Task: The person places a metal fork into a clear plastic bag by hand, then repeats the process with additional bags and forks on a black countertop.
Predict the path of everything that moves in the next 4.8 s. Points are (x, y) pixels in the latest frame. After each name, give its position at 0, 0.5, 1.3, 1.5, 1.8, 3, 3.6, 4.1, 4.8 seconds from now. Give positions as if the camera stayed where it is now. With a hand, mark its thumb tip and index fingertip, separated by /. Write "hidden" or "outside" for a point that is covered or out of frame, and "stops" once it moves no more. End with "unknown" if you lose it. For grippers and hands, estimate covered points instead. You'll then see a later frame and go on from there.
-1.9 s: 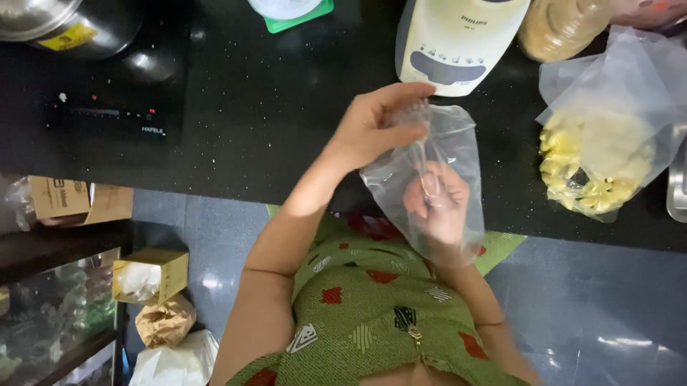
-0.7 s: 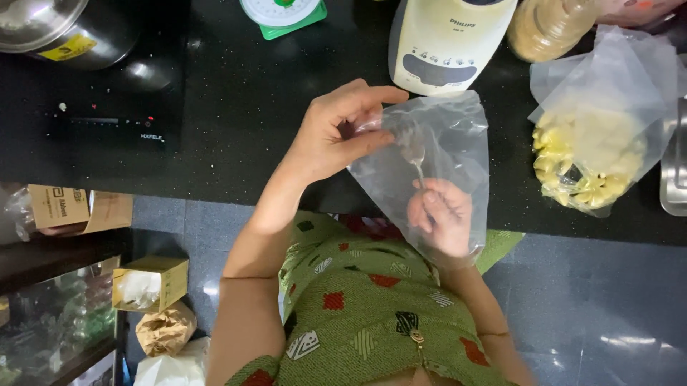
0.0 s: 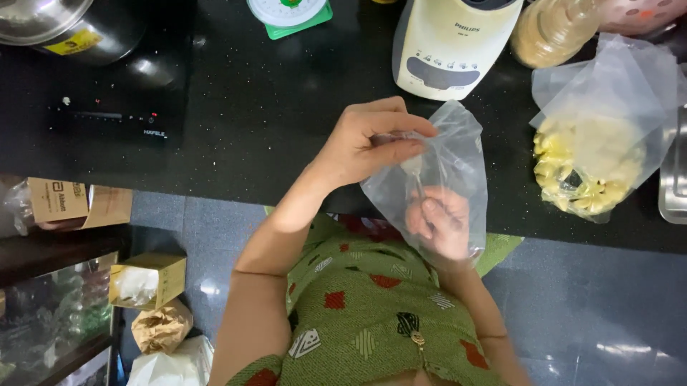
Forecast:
clear plastic bag: (433, 184) (432, 196) (445, 193) (450, 187) (453, 185) (458, 188) (466, 200) (468, 192) (474, 184)
metal fork: (418, 184) (416, 196) (413, 169) (437, 165) (437, 164) (436, 176) (433, 181) (450, 171) (439, 176)
left hand: (423, 147)/(435, 130) (421, 174)/(432, 153) (428, 145)/(432, 133) (420, 143)/(433, 95) (426, 151)/(436, 117) (449, 136)/(464, 115) (449, 154)/(460, 144) (440, 138)/(458, 100) (459, 158)/(477, 116)
right hand: (429, 202)/(417, 190) (427, 210)/(412, 201) (425, 192)/(417, 180) (442, 190)/(437, 173) (443, 187)/(436, 173) (442, 197)/(434, 182) (440, 199)/(428, 187) (454, 193)/(449, 180) (448, 197)/(440, 184)

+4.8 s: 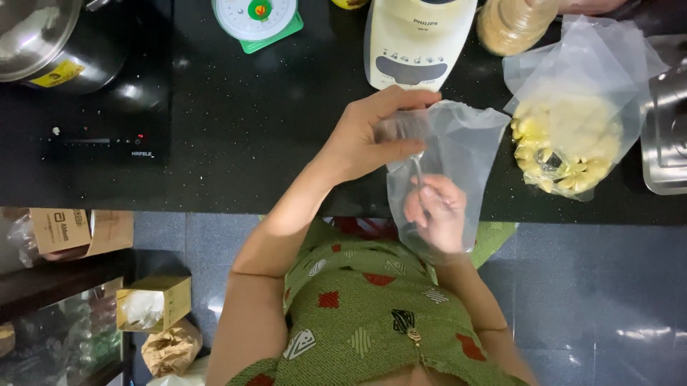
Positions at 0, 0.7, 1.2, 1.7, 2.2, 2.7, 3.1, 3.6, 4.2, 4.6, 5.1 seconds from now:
clear plastic bag: (440, 172) (443, 177) (444, 175) (437, 166) (438, 168) (443, 162) (441, 166) (422, 162) (429, 166) (432, 160) (410, 155)
metal fork: (418, 169) (416, 170) (410, 159) (410, 168) (403, 167) (408, 153) (409, 153) (406, 159) (409, 163) (401, 151) (401, 156)
left hand: (424, 148)/(434, 106) (412, 125)/(425, 120) (401, 128)/(411, 142) (402, 112)/(408, 122) (393, 129)/(392, 167) (414, 143)/(400, 174) (400, 118)/(390, 140) (396, 120)/(368, 53) (400, 116)/(410, 102) (389, 110)/(391, 129) (380, 93)/(387, 67)
right hand: (428, 190)/(419, 178) (424, 189)/(415, 178) (423, 179)/(416, 167) (421, 190)/(412, 179) (415, 188)/(412, 175) (415, 178)/(412, 169) (416, 178)/(413, 170) (417, 183)/(407, 174) (422, 181)/(409, 174) (414, 172)/(402, 167) (417, 181)/(406, 171)

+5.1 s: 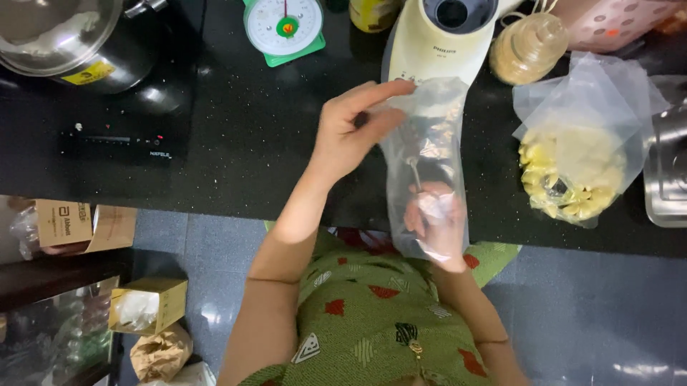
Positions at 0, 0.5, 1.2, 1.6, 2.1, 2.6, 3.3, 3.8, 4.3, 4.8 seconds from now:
clear plastic bag: (427, 169) (427, 180) (428, 194) (436, 199) (435, 210) (432, 195) (442, 193) (448, 194) (446, 196) (435, 183)
metal fork: (414, 172) (411, 172) (411, 160) (415, 159) (429, 180) (426, 175) (433, 171) (428, 171) (421, 159) (438, 160)
left hand: (402, 109)/(411, 86) (425, 133)/(425, 80) (422, 118)/(419, 155) (387, 131)/(424, 86) (419, 118)/(426, 110) (410, 107)/(416, 111) (418, 111)/(433, 133) (404, 117)/(438, 132) (401, 119)/(406, 158) (403, 102)/(426, 87)
right hand: (428, 196)/(418, 186) (419, 196)/(411, 191) (416, 180)/(409, 179) (428, 184)/(415, 186) (436, 200)/(428, 199) (438, 196)/(424, 191) (444, 193)/(426, 191) (438, 194)/(422, 200) (424, 178)/(414, 204) (444, 186)/(430, 185)

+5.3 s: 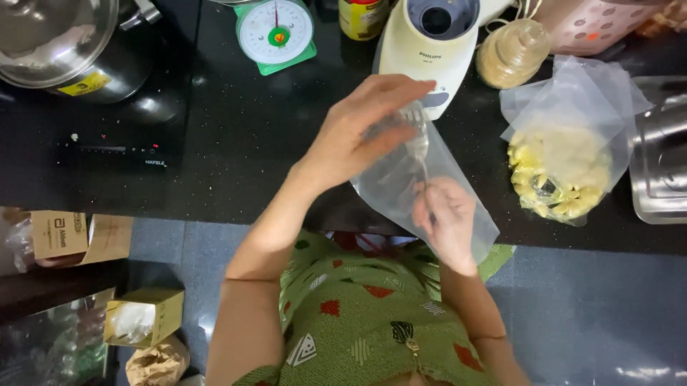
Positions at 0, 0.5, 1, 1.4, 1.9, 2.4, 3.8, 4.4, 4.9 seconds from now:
clear plastic bag: (423, 187) (414, 193) (419, 195) (414, 196) (422, 208) (416, 206) (428, 185) (416, 173) (426, 186)
metal fork: (424, 166) (419, 174) (419, 174) (421, 175) (415, 187) (416, 184) (427, 151) (427, 171) (423, 174)
left hand: (405, 122)/(426, 88) (435, 123)/(442, 111) (433, 139)/(435, 115) (422, 133)/(432, 121) (403, 139)/(429, 143) (381, 120)/(429, 147) (396, 130)/(402, 126) (387, 100)/(395, 94) (432, 129)/(450, 111)
right hand: (432, 190)/(416, 192) (428, 194)/(415, 193) (428, 193)/(414, 192) (430, 193)/(417, 192) (425, 205)/(414, 202) (426, 202)/(413, 201) (431, 176)/(418, 181) (435, 197)/(423, 196) (433, 195)/(419, 195)

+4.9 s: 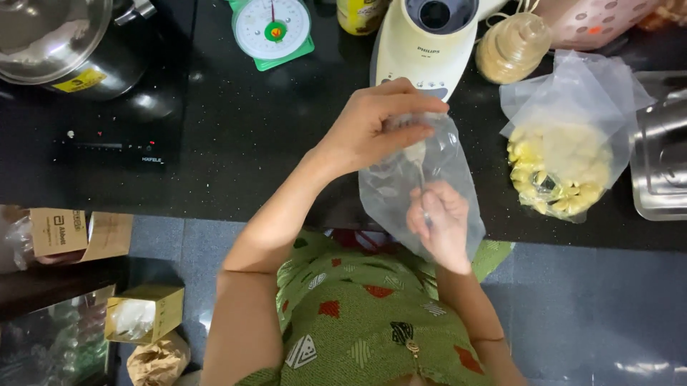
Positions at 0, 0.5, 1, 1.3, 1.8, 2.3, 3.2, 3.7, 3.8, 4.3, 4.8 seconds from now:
clear plastic bag: (422, 184) (425, 191) (422, 193) (429, 185) (423, 174) (452, 163) (443, 173) (450, 179) (452, 177) (455, 176) (445, 155)
metal fork: (420, 172) (415, 170) (410, 163) (427, 155) (432, 177) (434, 169) (439, 169) (430, 164) (429, 162) (444, 158) (439, 167)
left hand: (428, 127)/(445, 109) (433, 124)/(440, 130) (430, 120)/(434, 135) (429, 142)/(427, 135) (387, 96)/(396, 110) (452, 123)/(471, 82) (455, 122)/(465, 110) (446, 114)/(456, 111) (445, 115)/(457, 112) (443, 126)/(437, 132) (435, 117)/(446, 54)
right hand: (430, 194)/(416, 193) (422, 191)/(413, 191) (416, 188)/(408, 191) (433, 176)/(427, 187) (437, 197)/(429, 195) (441, 193)/(426, 198) (442, 191)/(428, 189) (437, 185)/(424, 185) (437, 185)/(424, 186) (452, 177)/(440, 188) (441, 191)/(428, 192)

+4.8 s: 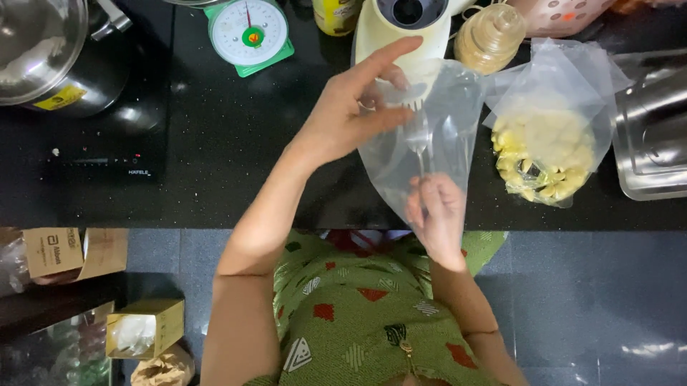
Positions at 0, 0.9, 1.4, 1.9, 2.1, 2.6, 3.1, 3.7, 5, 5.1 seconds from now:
clear plastic bag: (423, 148) (434, 166) (435, 179) (430, 156) (426, 169) (435, 187) (446, 190) (430, 176) (418, 168) (418, 172)
metal fork: (421, 161) (424, 165) (415, 147) (427, 165) (418, 162) (420, 174) (419, 173) (415, 155) (391, 154) (392, 153)
left hand: (411, 111)/(415, 49) (441, 120)/(447, 108) (440, 117)/(423, 129) (400, 102)/(398, 77) (420, 140)/(427, 72) (427, 142)/(441, 121) (427, 135)/(435, 129) (387, 111)/(399, 84) (401, 108)/(398, 118) (402, 113)/(395, 125)
right hand: (425, 185)/(412, 186) (434, 185)/(417, 184) (421, 167)/(411, 190) (434, 189)/(419, 190) (427, 187)/(416, 187) (427, 192)/(414, 188) (430, 190)/(415, 193) (422, 174)/(412, 185) (399, 171)/(398, 186) (399, 169)/(398, 188)

